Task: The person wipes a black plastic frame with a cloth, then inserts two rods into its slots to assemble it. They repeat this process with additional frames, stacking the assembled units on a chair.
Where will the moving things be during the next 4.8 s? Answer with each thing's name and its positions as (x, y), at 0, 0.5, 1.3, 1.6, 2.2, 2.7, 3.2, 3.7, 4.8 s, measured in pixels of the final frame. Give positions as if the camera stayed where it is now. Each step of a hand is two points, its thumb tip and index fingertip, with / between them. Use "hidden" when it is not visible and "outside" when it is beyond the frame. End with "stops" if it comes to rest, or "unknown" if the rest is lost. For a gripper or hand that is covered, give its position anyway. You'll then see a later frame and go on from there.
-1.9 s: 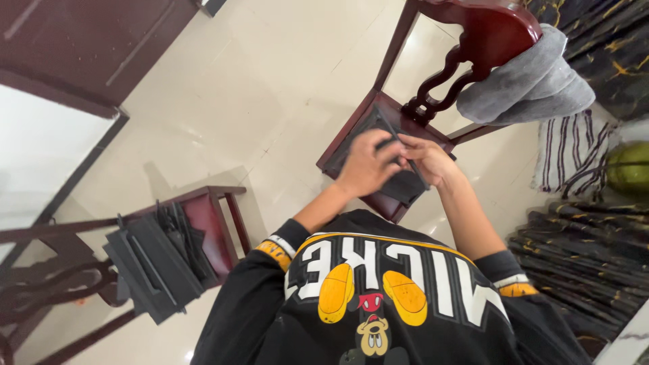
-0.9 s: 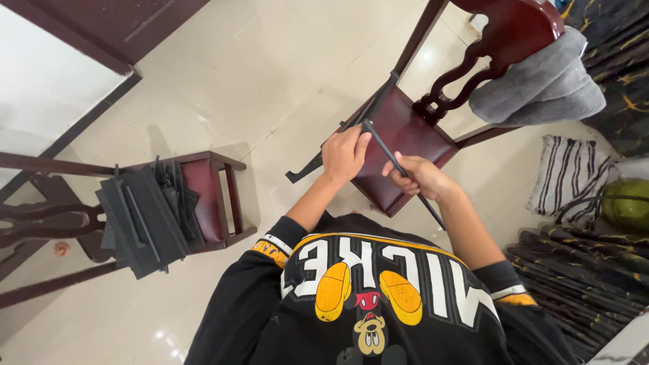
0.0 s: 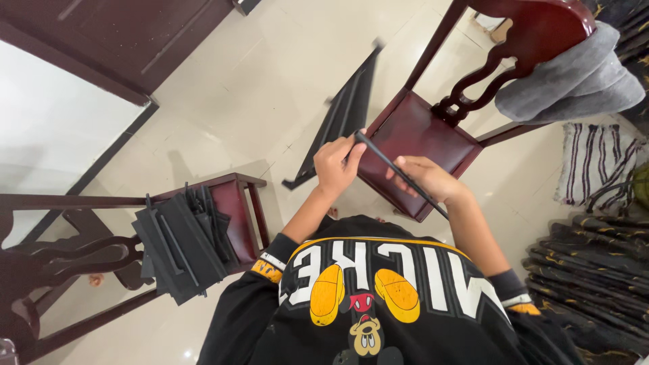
black fabric shelf panel with plastic frame: (340, 120) (336, 146) (325, 140) (339, 140) (332, 147) (339, 142) (350, 184) (348, 235) (243, 316)
black rod: (404, 176) (418, 163) (394, 155) (401, 147) (397, 156) (387, 162) (399, 174) (390, 226) (251, 257)
left hand: (365, 140)/(363, 126) (364, 132)/(359, 126) (340, 122)/(335, 118) (332, 120)/(328, 120) (328, 117)/(317, 115) (335, 129)/(331, 131) (322, 175)/(329, 177) (309, 214)/(320, 213) (181, 292)/(203, 291)
right hand: (400, 158)/(391, 176) (397, 153)/(400, 154) (409, 167)/(422, 178) (414, 168)/(433, 169) (416, 169)/(432, 170) (407, 173)/(419, 170) (415, 178)/(415, 174) (413, 214)/(413, 206) (299, 229)/(290, 226)

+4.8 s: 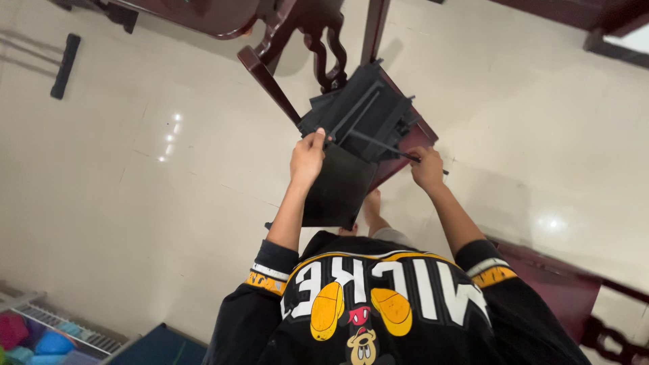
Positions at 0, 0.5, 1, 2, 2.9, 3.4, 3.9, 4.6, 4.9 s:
black fabric shelf panel with plastic frame: (333, 189) (355, 182) (376, 151) (412, 178) (505, 268) (505, 225) (468, 174) (399, 150) (404, 149)
black rod: (398, 151) (373, 117) (282, 56) stops
left hand: (321, 129)/(329, 143) (333, 129)/(345, 142) (337, 85)/(354, 99) (398, 143)/(406, 136) (524, 196)/(496, 198) (499, 155)/(499, 140) (482, 129)/(480, 119) (489, 156)/(477, 153) (490, 149)/(476, 157)
right hand: (414, 162)/(410, 153) (397, 117)/(389, 106) (415, 118)/(417, 109) (405, 154)/(410, 144) (512, 203)/(515, 203) (559, 184)/(560, 182) (534, 186)/(526, 185) (502, 160)/(497, 154) (500, 163)/(494, 156)

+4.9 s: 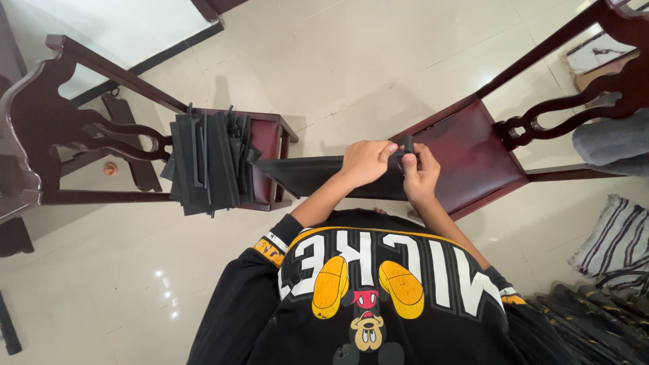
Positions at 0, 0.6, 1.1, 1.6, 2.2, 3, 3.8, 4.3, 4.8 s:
black fabric shelf panel with plastic frame: (330, 177) (325, 169) (424, 130) (388, 143) (406, 147) (432, 158) (451, 168) (438, 176) (445, 181)
left hand: (395, 146)/(390, 156) (389, 146)/(386, 145) (396, 140)/(402, 100) (433, 118)/(435, 98) (431, 63)/(427, 64) (414, 59)/(411, 66) (422, 68)/(421, 77) (433, 91)/(433, 85) (430, 93)/(425, 91)
right hand: (408, 153)/(404, 149) (399, 140)/(398, 134) (419, 130)/(413, 121) (428, 119)/(421, 112) (415, 93)/(424, 73) (411, 88)/(415, 80) (420, 101)/(418, 98) (425, 107)/(429, 102) (422, 110)/(425, 110)

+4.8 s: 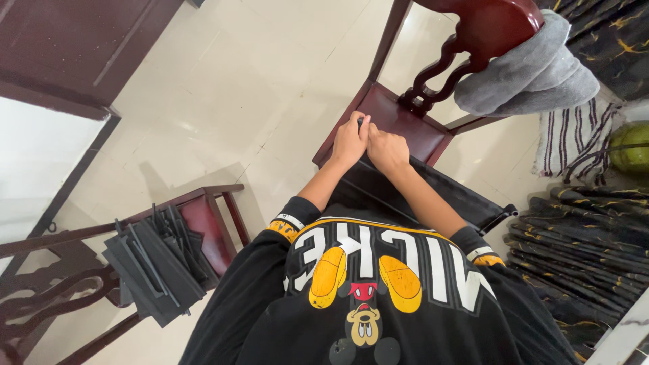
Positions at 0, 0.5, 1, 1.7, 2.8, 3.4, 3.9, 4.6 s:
black fabric shelf panel with plastic frame: (416, 195) (438, 153) (428, 199) (447, 185) (368, 129) (380, 133) (384, 123) (377, 120)
left hand: (369, 119)/(364, 117) (355, 109)/(338, 104) (379, 170)/(376, 159) (400, 152)/(391, 148) (375, 115)/(361, 116) (358, 144)/(361, 154) (362, 139)/(372, 154) (343, 139)/(356, 155)
right hand: (368, 135)/(371, 133) (370, 137)/(370, 121) (369, 182)/(375, 170) (393, 156)/(399, 158) (393, 150)/(394, 140) (384, 165)/(368, 178) (383, 148)/(373, 145) (384, 150)/(373, 140)

